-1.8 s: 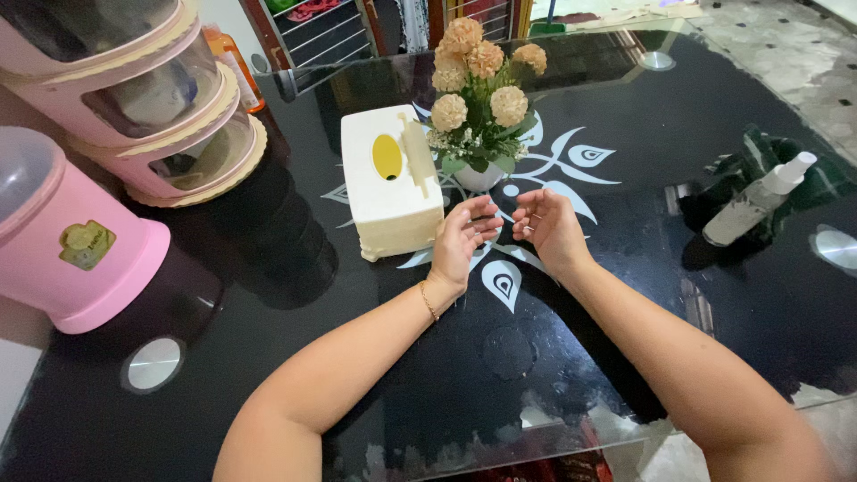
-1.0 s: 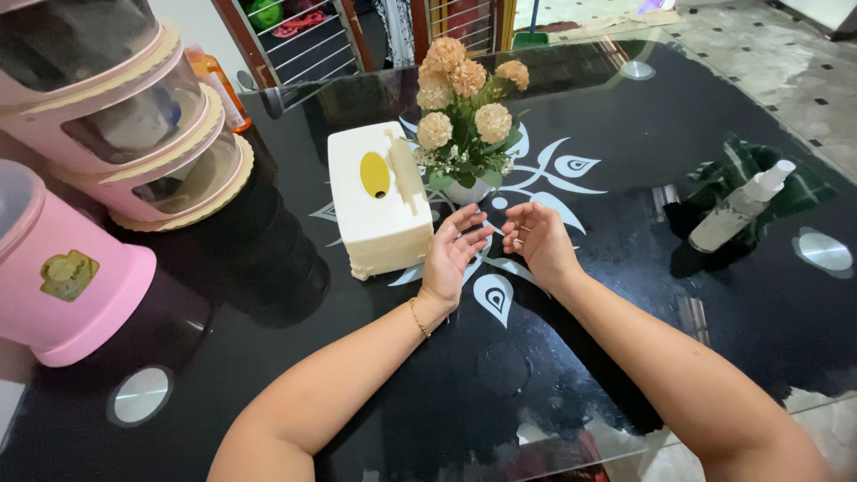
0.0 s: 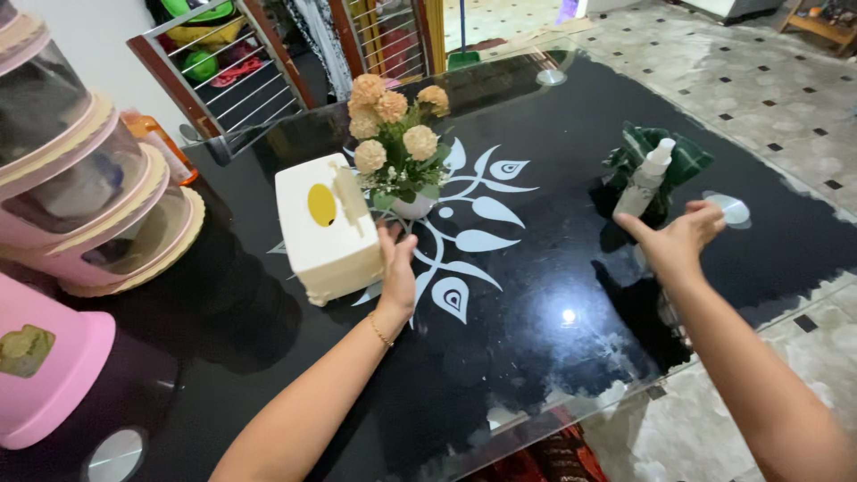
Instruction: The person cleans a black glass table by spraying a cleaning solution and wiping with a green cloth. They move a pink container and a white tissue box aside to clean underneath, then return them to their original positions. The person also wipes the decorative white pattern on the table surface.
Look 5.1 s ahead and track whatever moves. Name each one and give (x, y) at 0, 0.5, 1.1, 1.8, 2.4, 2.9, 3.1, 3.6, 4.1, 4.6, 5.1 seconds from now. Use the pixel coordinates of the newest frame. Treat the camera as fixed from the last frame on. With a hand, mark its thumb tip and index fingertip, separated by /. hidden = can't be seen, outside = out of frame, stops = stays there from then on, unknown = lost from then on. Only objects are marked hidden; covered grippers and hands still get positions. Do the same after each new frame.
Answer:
white tissue box: (328, 228) (308, 225) (279, 225) stops
small clear spray bottle: (641, 185) (647, 184) (450, 284) (510, 246) (536, 241) (561, 218) (571, 209) (598, 185) (610, 185) (622, 185) (591, 199)
green checked cloth: (659, 167) (620, 172) (405, 293) (396, 308) (395, 309) (398, 308) (421, 293) (502, 266) (511, 230) (568, 242) (499, 216)
left hand: (407, 237)/(383, 220) (377, 235)/(350, 228) (414, 284)/(406, 259) (450, 324)/(426, 287) (445, 322)/(425, 278) (445, 318)/(427, 279) (467, 302)/(452, 265) (542, 279)/(518, 227) (538, 236)/(501, 194) (594, 262)/(565, 220) (521, 230)/(493, 197)
right hand: (620, 217)/(691, 198) (622, 196)/(654, 164) (448, 298)/(451, 239) (507, 237)/(502, 229) (519, 225)/(552, 250) (528, 204)/(563, 237) (547, 188)/(576, 223) (583, 181)/(607, 217) (573, 177)/(590, 214) (605, 181)/(624, 218) (577, 190)/(591, 224)

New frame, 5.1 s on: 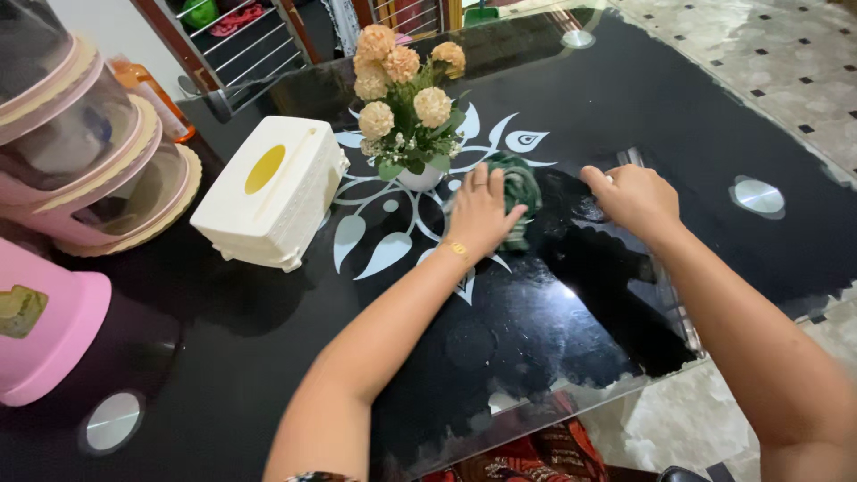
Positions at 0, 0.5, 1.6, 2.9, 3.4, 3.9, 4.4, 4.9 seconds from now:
small clear spray bottle: (611, 185) (498, 233) (443, 267) (438, 271) (419, 282) (315, 334) (317, 338) (301, 318)
green checked cloth: (506, 198) (537, 206) (625, 165) (652, 202) (492, 286) (398, 400) (414, 357) (378, 342)
left hand: (527, 210)/(499, 174) (516, 245)/(491, 171) (465, 267)/(460, 205) (456, 275)/(467, 227) (430, 289)/(440, 244) (334, 333)/(338, 278) (339, 340)/(351, 286) (318, 324)/(324, 281)
right hand: (591, 170)/(602, 207) (534, 180)/(534, 170) (582, 188)/(609, 152) (624, 221)/(642, 193) (498, 317)/(484, 294) (422, 436)/(394, 410) (441, 395)/(412, 368) (386, 384)/(371, 349)

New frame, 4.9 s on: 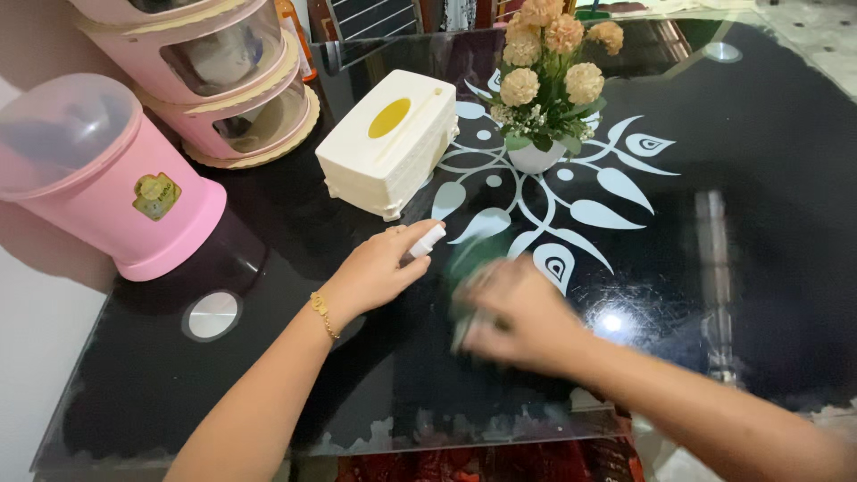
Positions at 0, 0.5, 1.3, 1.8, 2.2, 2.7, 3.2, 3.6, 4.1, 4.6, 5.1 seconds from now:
small clear spray bottle: (412, 253) (385, 268) (395, 275) (379, 278) (343, 271) (356, 272) (358, 269) (361, 268) (388, 280) (443, 275) (538, 252)
green checked cloth: (479, 292) (555, 214) (514, 239) (459, 298) (385, 366) (411, 325) (445, 277) (523, 202) (648, 198) (662, 209) (785, 224)
left hand: (427, 262)/(439, 224) (456, 252)/(417, 269) (462, 261)/(429, 270) (444, 258)/(422, 273) (410, 244)/(387, 263) (420, 249)/(395, 265) (423, 244)/(394, 261) (425, 246)/(398, 263) (454, 265)/(421, 275) (513, 266)/(474, 275) (614, 257)/(572, 262)
right hand: (480, 333)/(471, 298) (537, 243)/(538, 216) (512, 270)/(514, 233) (468, 317)/(463, 287) (406, 396)/(387, 368) (422, 356)/(414, 326) (439, 324)/(436, 297) (499, 222)/(502, 193) (608, 212)/(617, 187) (626, 225)/(639, 196) (758, 253)/(774, 216)

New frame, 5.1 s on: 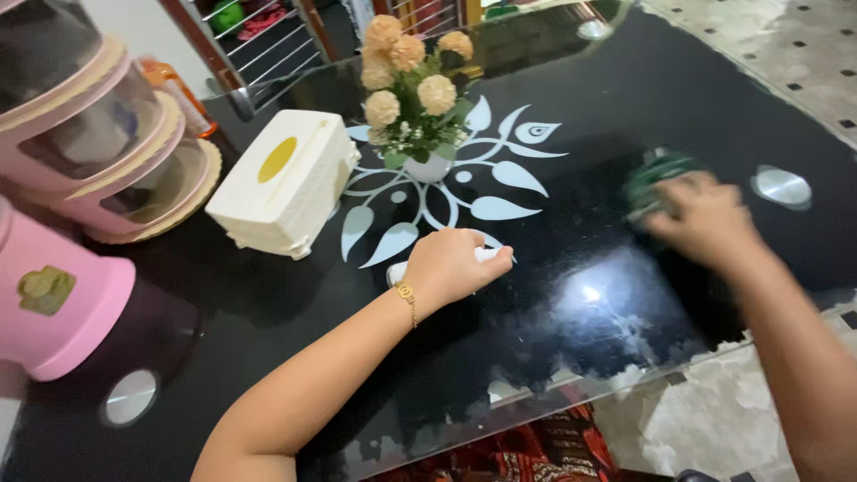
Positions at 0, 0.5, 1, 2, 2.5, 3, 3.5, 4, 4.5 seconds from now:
small clear spray bottle: (442, 265) (524, 234) (518, 214) (515, 209) (495, 192) (506, 203) (531, 230) stops
green checked cloth: (663, 191) (744, 210) (676, 199) (615, 192) (550, 222) (678, 173) (773, 220) (751, 246) (670, 255)
left hand: (508, 256)/(477, 267) (592, 225)/(557, 236) (583, 193)/(547, 214) (575, 187)/(546, 205) (560, 160)/(525, 184) (568, 174)/(528, 203) (603, 217)/(558, 235) (608, 225)/(561, 243) (608, 225)/(559, 244)
right hand: (647, 222)/(654, 185) (719, 224)/(746, 177) (664, 231)/(667, 197) (621, 221)/(619, 182) (530, 260)/(546, 241) (637, 199)/(653, 161) (728, 223)/(757, 203) (714, 264)/(735, 243) (647, 292)/(657, 268)

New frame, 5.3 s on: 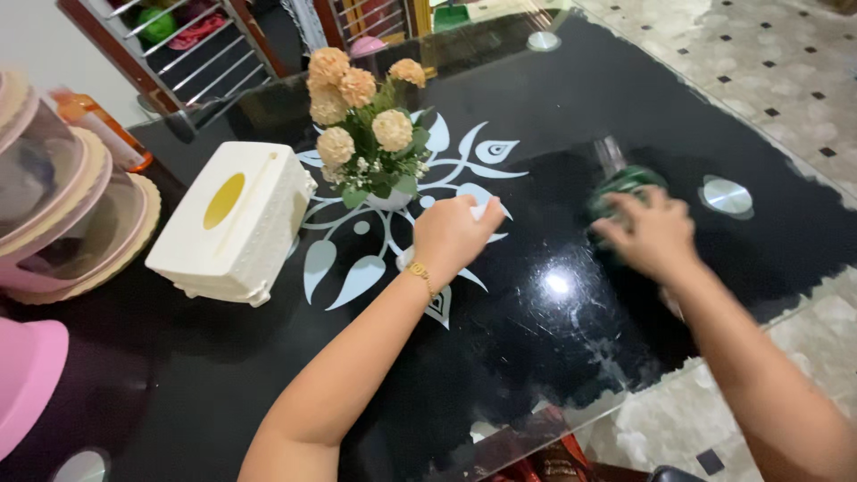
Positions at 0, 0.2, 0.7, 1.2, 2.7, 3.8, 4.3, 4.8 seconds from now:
small clear spray bottle: (443, 237) (423, 233) (420, 231) (423, 229) (507, 213) (568, 207) (554, 223) (561, 228)
green checked cloth: (627, 208) (466, 299) (504, 189) (508, 135) (559, 197) (733, 155) (696, 159) (619, 217)
left hand: (500, 202)/(478, 224) (468, 193)/(451, 219) (467, 189)/(449, 222) (469, 188)/(452, 218) (560, 176)/(530, 212) (632, 187)/(596, 210) (622, 206)/(589, 226) (635, 212)/(595, 232)
right hand: (594, 230)/(606, 201) (482, 343)/(469, 311) (503, 221)/(500, 197) (490, 157)/(497, 134) (570, 229)/(566, 202) (709, 172)/(724, 151) (683, 194)/(685, 172) (629, 271)/(630, 242)

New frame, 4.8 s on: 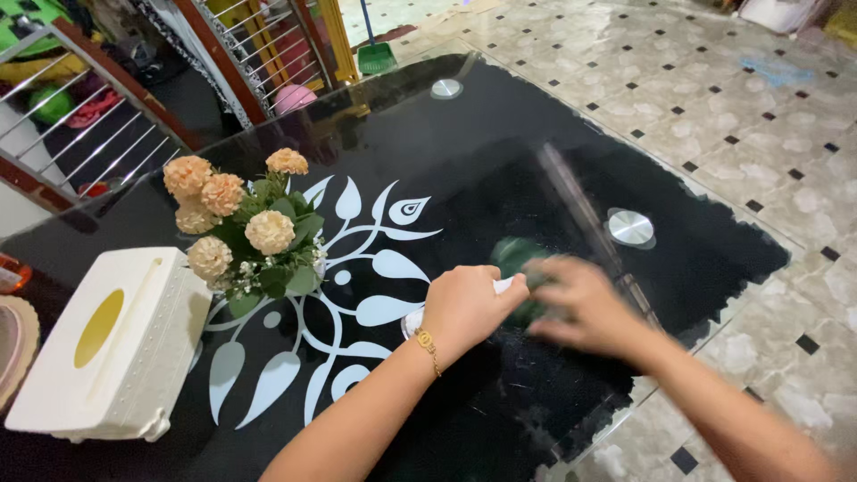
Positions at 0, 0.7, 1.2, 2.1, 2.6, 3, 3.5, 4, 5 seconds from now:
small clear spray bottle: (457, 305) (461, 319) (467, 330) (384, 267) (371, 274) (385, 279) (413, 298) (444, 322) (284, 461)
green checked cloth: (522, 274) (593, 275) (597, 311) (572, 186) (453, 274) (439, 311) (575, 244) (621, 329) (471, 416)
left hand: (523, 282)/(494, 302) (528, 301)/(494, 317) (540, 310)/(508, 321) (433, 225)/(415, 258) (421, 229)/(403, 269) (433, 242)/(416, 271) (469, 265)/(447, 295) (512, 298)/(482, 317) (358, 434)/(342, 437)
right hand: (540, 330)/(537, 299) (588, 319)/(590, 292) (592, 353)/(600, 319) (545, 203)/(558, 178) (475, 320)/(465, 299) (443, 358)/(437, 334) (551, 278)/(557, 248) (599, 359)/(602, 325) (479, 478)/(480, 447)

